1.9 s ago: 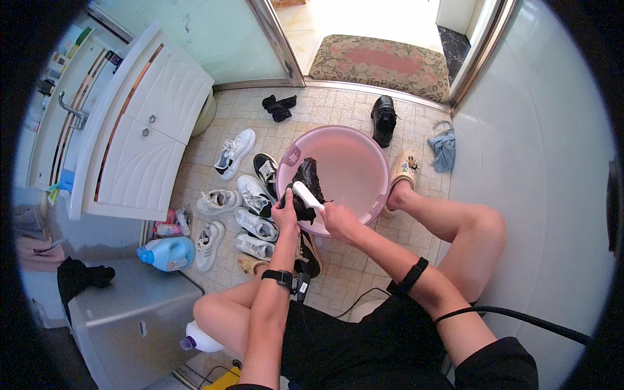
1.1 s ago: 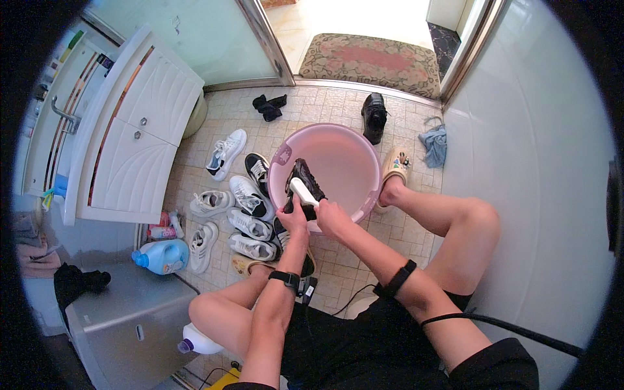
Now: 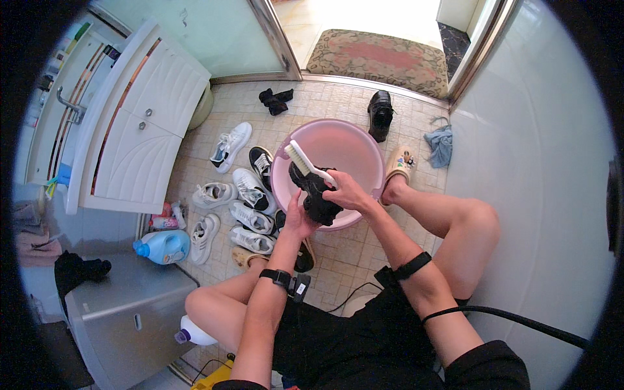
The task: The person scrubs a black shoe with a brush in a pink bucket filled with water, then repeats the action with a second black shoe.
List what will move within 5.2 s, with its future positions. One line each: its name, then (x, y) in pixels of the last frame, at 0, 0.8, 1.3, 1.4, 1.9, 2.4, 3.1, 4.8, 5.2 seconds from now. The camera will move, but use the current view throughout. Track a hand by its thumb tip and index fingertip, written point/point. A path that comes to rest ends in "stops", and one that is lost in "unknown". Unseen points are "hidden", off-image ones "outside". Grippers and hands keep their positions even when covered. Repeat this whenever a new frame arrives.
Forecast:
black sneaker: (316, 191) (318, 183) (306, 184) (292, 181) (280, 172) (284, 174) (272, 180) (280, 182) (279, 185)
white scrub brush: (309, 165) (345, 154) (342, 149) (338, 154) (333, 181) (321, 164) (305, 181) (328, 185) (325, 185)
left hand: (299, 188)/(324, 189) (315, 181)/(327, 178) (311, 189)/(318, 184) (304, 187)/(305, 182) (299, 171)/(288, 171) (309, 182)/(277, 183) (295, 187)/(270, 190) (304, 192)/(274, 191) (300, 193)/(275, 193)
right hand: (324, 194)/(329, 184) (348, 174)/(352, 177) (352, 168)/(356, 170) (349, 172)/(353, 177) (339, 195)/(345, 200) (333, 180)/(339, 184) (316, 201)/(323, 204) (336, 201)/(339, 206) (328, 198)/(332, 203)

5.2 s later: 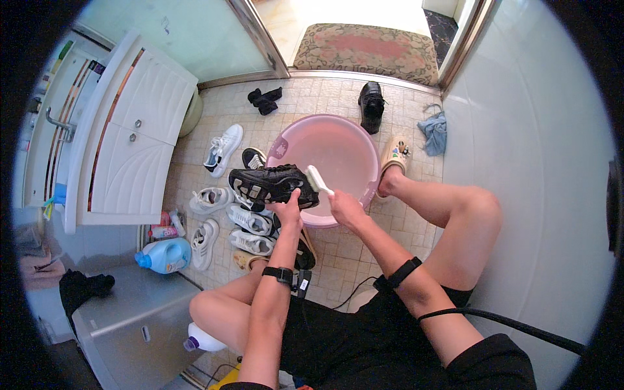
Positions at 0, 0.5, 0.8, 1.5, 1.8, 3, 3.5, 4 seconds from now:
black sneaker: (274, 185) (273, 183) (272, 184) (280, 183) (276, 185) (295, 187) stops
white scrub brush: (320, 181) (325, 182) (323, 181) (298, 173) (298, 175) (302, 165) (298, 166) (300, 160)
left hand: (296, 191)/(271, 193) (293, 188)/(269, 192) (292, 186)/(270, 189) (310, 193)/(281, 194) (304, 194)/(279, 191) (282, 197)/(301, 193) (278, 194)/(299, 187) (282, 193)/(305, 189)
right hand: (324, 195)/(329, 199) (333, 199)/(338, 203) (327, 198)/(332, 202) (308, 190)/(317, 189) (306, 185)/(315, 190) (320, 175)/(326, 178) (318, 173)/(324, 176) (319, 165)/(326, 168)

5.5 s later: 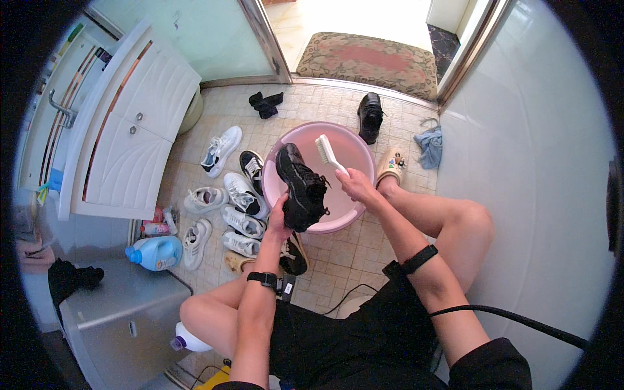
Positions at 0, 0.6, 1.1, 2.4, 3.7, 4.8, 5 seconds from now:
black sneaker: (301, 187) (311, 197) (306, 184) (279, 213) (276, 198) (277, 192) (281, 190)
white scrub brush: (331, 157) (346, 164) (351, 167) (336, 187) (294, 184) (312, 173) (316, 166)
left hand: (287, 195)/(302, 189) (292, 199)/(318, 200) (295, 210)/(283, 190) (275, 216)/(273, 217) (277, 198)/(271, 200) (280, 210)/(262, 204) (278, 210)/(265, 203)
right hand: (337, 170)/(342, 181) (331, 174)/(336, 181) (331, 174)/(336, 182) (348, 196)/(349, 195) (314, 195)/(315, 194) (325, 182)/(325, 183) (325, 177)/(325, 177)

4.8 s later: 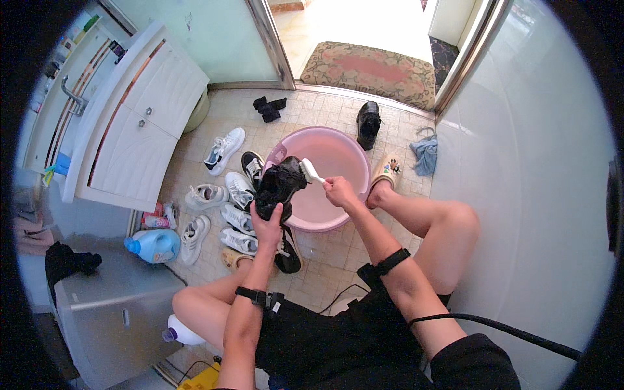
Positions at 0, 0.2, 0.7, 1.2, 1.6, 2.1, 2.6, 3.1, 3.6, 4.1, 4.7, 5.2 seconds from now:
black sneaker: (280, 187) (284, 186) (277, 187) (283, 181) (278, 186) (292, 185) (292, 185) (295, 186) (291, 198) (292, 204) (289, 203) (300, 207)
white scrub brush: (314, 173) (318, 167) (299, 176) (322, 172) (325, 173) (320, 170) (315, 173) (313, 173) (342, 189) (335, 200) (330, 192) (312, 203)
left hand: (281, 204)/(265, 198) (280, 204)/(267, 198) (273, 198)/(263, 192) (277, 194)/(268, 188) (273, 193)/(266, 191) (287, 192)/(277, 186) (292, 195)/(279, 187) (298, 205)/(280, 187) (280, 200)/(273, 198) (287, 213)/(272, 206) (293, 209)/(285, 209) (295, 206)/(294, 210)
right hand: (326, 181)/(325, 183) (326, 177)/(326, 178) (314, 188)/(313, 190) (331, 185)/(331, 186) (333, 189)/(333, 186) (333, 185)/(331, 182) (328, 186)/(328, 185) (330, 187)/(328, 185) (352, 202)/(353, 201) (345, 205)/(345, 206) (343, 200)/(341, 198) (327, 208)/(325, 203)

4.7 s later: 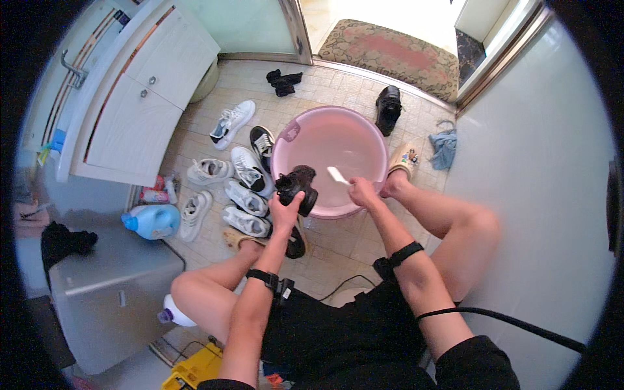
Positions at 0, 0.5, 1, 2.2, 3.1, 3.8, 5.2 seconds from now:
black sneaker: (296, 187) (307, 191) (309, 195) (310, 195) (304, 195) (308, 193) (291, 192)
white scrub brush: (339, 177) (321, 189) (320, 196) (343, 180) (321, 190) (338, 202) (331, 188)
left hand: (301, 194)/(290, 193) (301, 190)/(300, 194) (310, 194)/(307, 196) (316, 206)/(302, 196) (311, 210)/(295, 198) (322, 212)/(311, 205) (313, 215)/(304, 211)
right hand: (353, 187)/(350, 185) (337, 196)/(335, 190) (332, 202)/(332, 196) (356, 190)/(355, 183) (333, 202)/(332, 193) (346, 213)/(346, 209) (342, 200)/(339, 194)

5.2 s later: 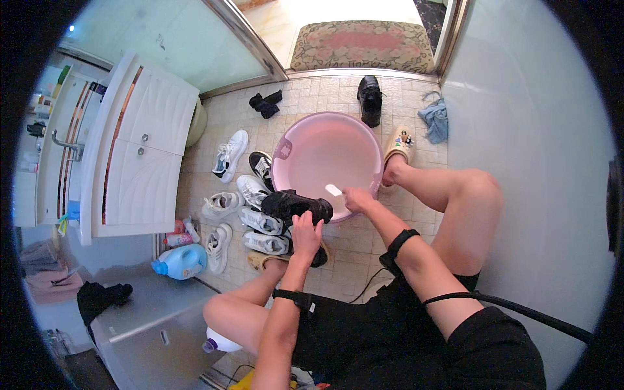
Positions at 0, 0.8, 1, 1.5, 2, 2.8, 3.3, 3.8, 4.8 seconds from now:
white scrub brush: (335, 191) (335, 192) (327, 188) (324, 183) (324, 188) (318, 197) (303, 188) (351, 193) (317, 177)
left hand: (321, 222)/(312, 221) (312, 197)/(307, 195) (315, 198)/(312, 197) (313, 195)/(310, 195) (322, 204)/(320, 201) (325, 218)/(322, 214) (329, 217)/(327, 211) (328, 218)/(326, 216) (331, 222)/(320, 223)
right hand: (348, 200)/(345, 195) (349, 208)/(345, 199) (338, 203)/(335, 191) (335, 202)/(336, 192) (337, 201)/(335, 190) (330, 200)/(323, 193) (315, 196)/(311, 188) (363, 186)/(361, 177) (334, 183)/(338, 179)

